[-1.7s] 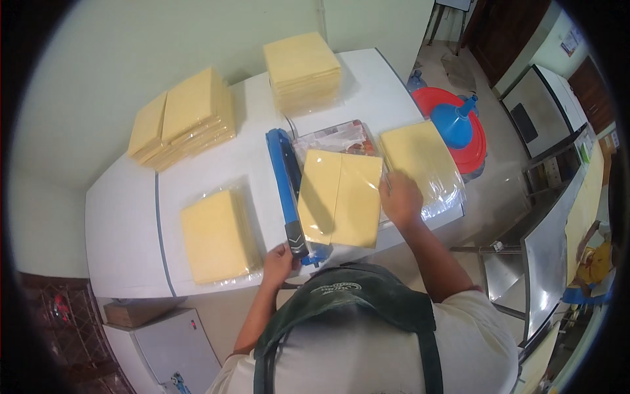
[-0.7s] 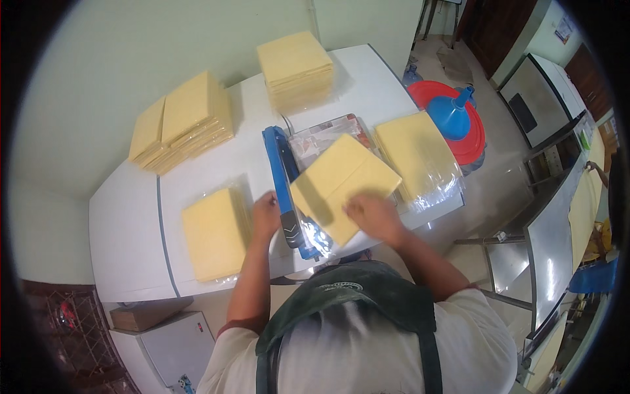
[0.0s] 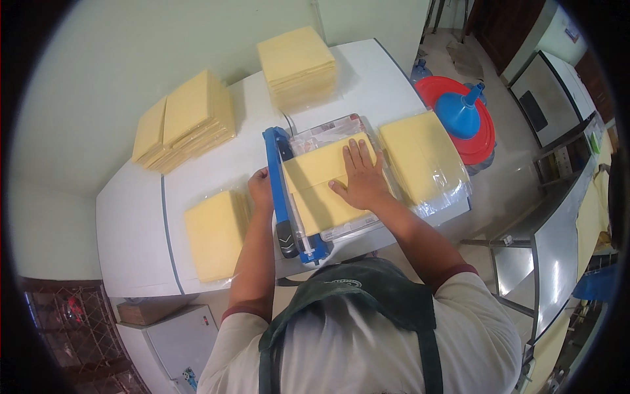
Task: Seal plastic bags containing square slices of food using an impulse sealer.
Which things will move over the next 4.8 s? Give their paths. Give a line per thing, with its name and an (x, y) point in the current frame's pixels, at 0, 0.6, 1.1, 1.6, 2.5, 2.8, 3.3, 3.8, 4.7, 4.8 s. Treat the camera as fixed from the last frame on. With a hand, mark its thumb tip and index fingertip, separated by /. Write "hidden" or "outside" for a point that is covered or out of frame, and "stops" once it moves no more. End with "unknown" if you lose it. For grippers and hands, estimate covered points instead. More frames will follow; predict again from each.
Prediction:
bag of yellow square slices: (332, 184) (327, 189) (337, 185) (340, 183) (340, 183) (336, 184) (337, 242) (213, 242) stops
left hand: (273, 167)/(274, 168) (364, 186)/(343, 162) (318, 191)/(290, 173) (299, 210)/(285, 192) (257, 238)/(269, 221) (365, 252)/(378, 251) (317, 259)/(323, 247) (193, 245)/(191, 231) (223, 197)/(215, 185) (245, 188)/(238, 178)

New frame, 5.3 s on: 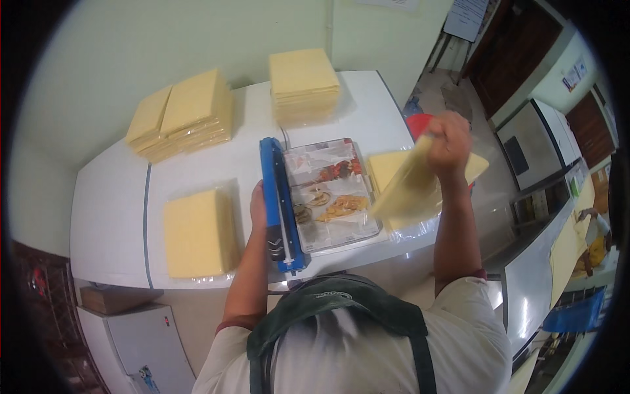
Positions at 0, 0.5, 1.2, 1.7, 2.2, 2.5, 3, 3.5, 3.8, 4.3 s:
bag of yellow square slices: (418, 179) (337, 202) (325, 201) (324, 200) (328, 199) (328, 200) (335, 199) (335, 199) (335, 199) (329, 202)
left hand: (262, 185)/(273, 179) (261, 181)/(269, 181) (276, 178)/(279, 183) (229, 159)/(231, 156) (329, 196)/(307, 175) (309, 207)/(287, 185) (267, 227)/(263, 211) (247, 233)/(252, 218) (282, 247)/(298, 238) (336, 253)/(348, 257)
right hand: (431, 127)/(429, 131) (318, 184)/(346, 160) (335, 191)/(354, 160) (338, 191)/(360, 163) (335, 194)/(357, 164) (322, 187)/(341, 161) (260, 202)/(272, 175) (263, 205)/(269, 180) (265, 209)/(266, 184) (329, 155)/(336, 159)

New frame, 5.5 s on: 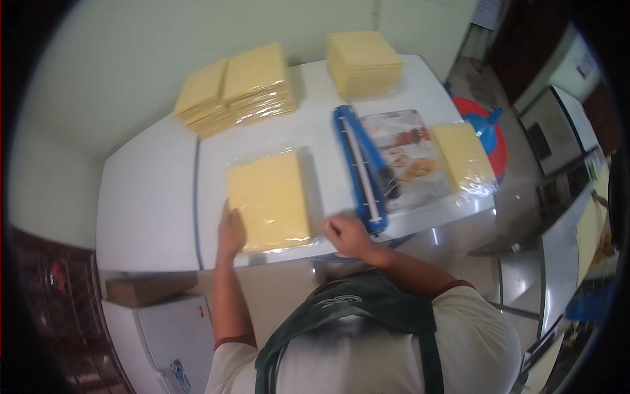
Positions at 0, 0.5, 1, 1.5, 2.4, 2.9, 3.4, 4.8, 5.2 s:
bag of yellow square slices: (465, 158) (462, 157) (467, 144) (420, 161) (395, 166) (400, 163) stops
left hand: (232, 210)/(227, 199) (280, 160)/(267, 144) (324, 159)/(323, 152) (322, 154)/(328, 149) (343, 147)/(340, 153) (301, 109)/(302, 104) (386, 160)/(364, 140) (327, 203)/(330, 190) (412, 212)/(425, 223)
right hand: (325, 223)/(329, 214) (453, 197)/(457, 189) (484, 163)/(482, 166) (394, 124)/(388, 122) (400, 162)/(412, 134) (400, 157)/(412, 130) (400, 162)/(411, 133) (337, 190)/(332, 170) (358, 135)/(357, 123)

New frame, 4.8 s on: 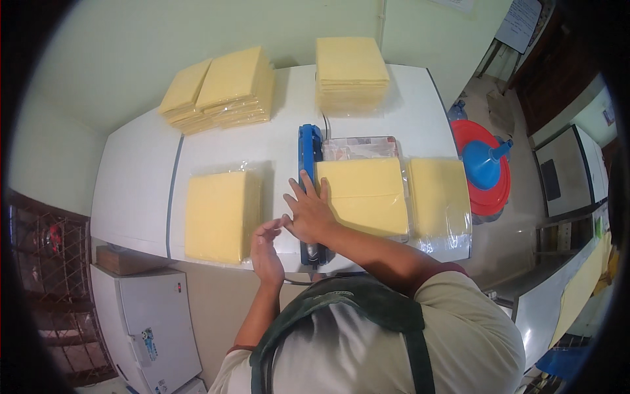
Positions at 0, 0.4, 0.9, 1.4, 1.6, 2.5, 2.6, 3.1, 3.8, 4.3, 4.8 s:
bag of yellow square slices: (361, 198) (361, 198) (342, 257) (217, 215) (228, 209) (212, 216) stops
bag of yellow square slices: (440, 197) (440, 197) (440, 197) (440, 197) (440, 197) (440, 195) (443, 188) (363, 210) (354, 207) (354, 197) (352, 197)
left hand: (258, 236)/(270, 219) (349, 262)/(367, 272) (319, 266)/(323, 253) (186, 214)/(186, 197) (195, 212)/(195, 199) (273, 180)/(274, 173) (285, 177)/(290, 174) (285, 176)/(300, 171) (306, 175)/(303, 181) (308, 166)/(306, 169) (400, 249)/(407, 216)
right hand: (287, 217)/(288, 194) (320, 162)/(323, 148) (370, 235)/(361, 229) (236, 214)/(251, 198) (254, 230)/(267, 217) (449, 226)/(447, 227) (473, 208)/(470, 210) (345, 157)/(344, 141) (356, 201)/(381, 171) unknown

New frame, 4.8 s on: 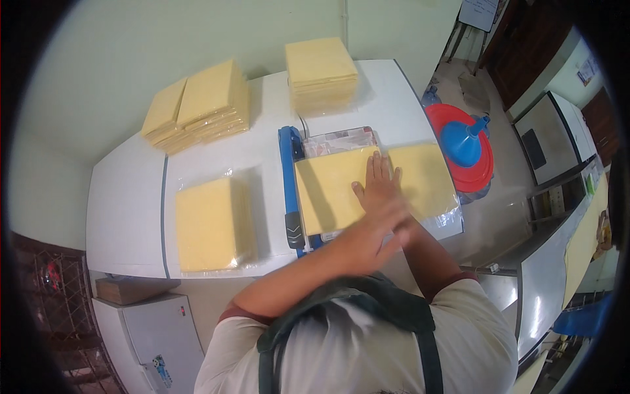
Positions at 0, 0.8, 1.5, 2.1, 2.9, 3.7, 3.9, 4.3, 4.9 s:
bag of yellow square slices: (340, 190) (347, 190) (347, 190) (347, 190) (304, 271) (207, 221) stops
bag of yellow square slices: (425, 180) (425, 180) (425, 180) (425, 180) (425, 180) (425, 180) (425, 180) (428, 183) (403, 174)
left hand: (392, 225)/(393, 195) (311, 222)/(306, 196) (254, 224)/(259, 207) (346, 250)/(360, 255) (284, 274)/(281, 252) (178, 227)/(165, 218) (179, 218)/(164, 205) (256, 196)/(247, 185) (272, 178)/(286, 170)
right hand: (356, 181)/(373, 155) (266, 206)/(277, 179) (273, 212)/(281, 186) (279, 208)/(272, 193) (335, 260)/(333, 260) (304, 257)/(306, 254) (410, 218)/(419, 213) (420, 223)/(419, 224) (385, 111)/(376, 109)

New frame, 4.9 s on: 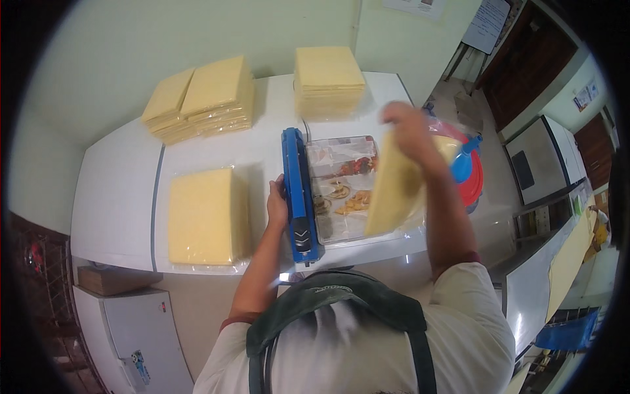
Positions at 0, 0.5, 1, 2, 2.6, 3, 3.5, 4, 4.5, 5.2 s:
bag of yellow square slices: (402, 182) (342, 196) (336, 198) (341, 196) (345, 195) (345, 195) (345, 195) (339, 204) (298, 270) (202, 216)
left hand: (269, 179)/(282, 173) (282, 177)/(279, 184) (288, 167)/(289, 172) (344, 193)/(327, 169) (306, 219)/(293, 191) (266, 215)/(269, 205) (270, 223)/(281, 213) (349, 250)/(359, 253) (272, 278)/(275, 259) (171, 218)/(172, 207)
right hand: (389, 122)/(381, 119) (328, 189)/(342, 158) unknown

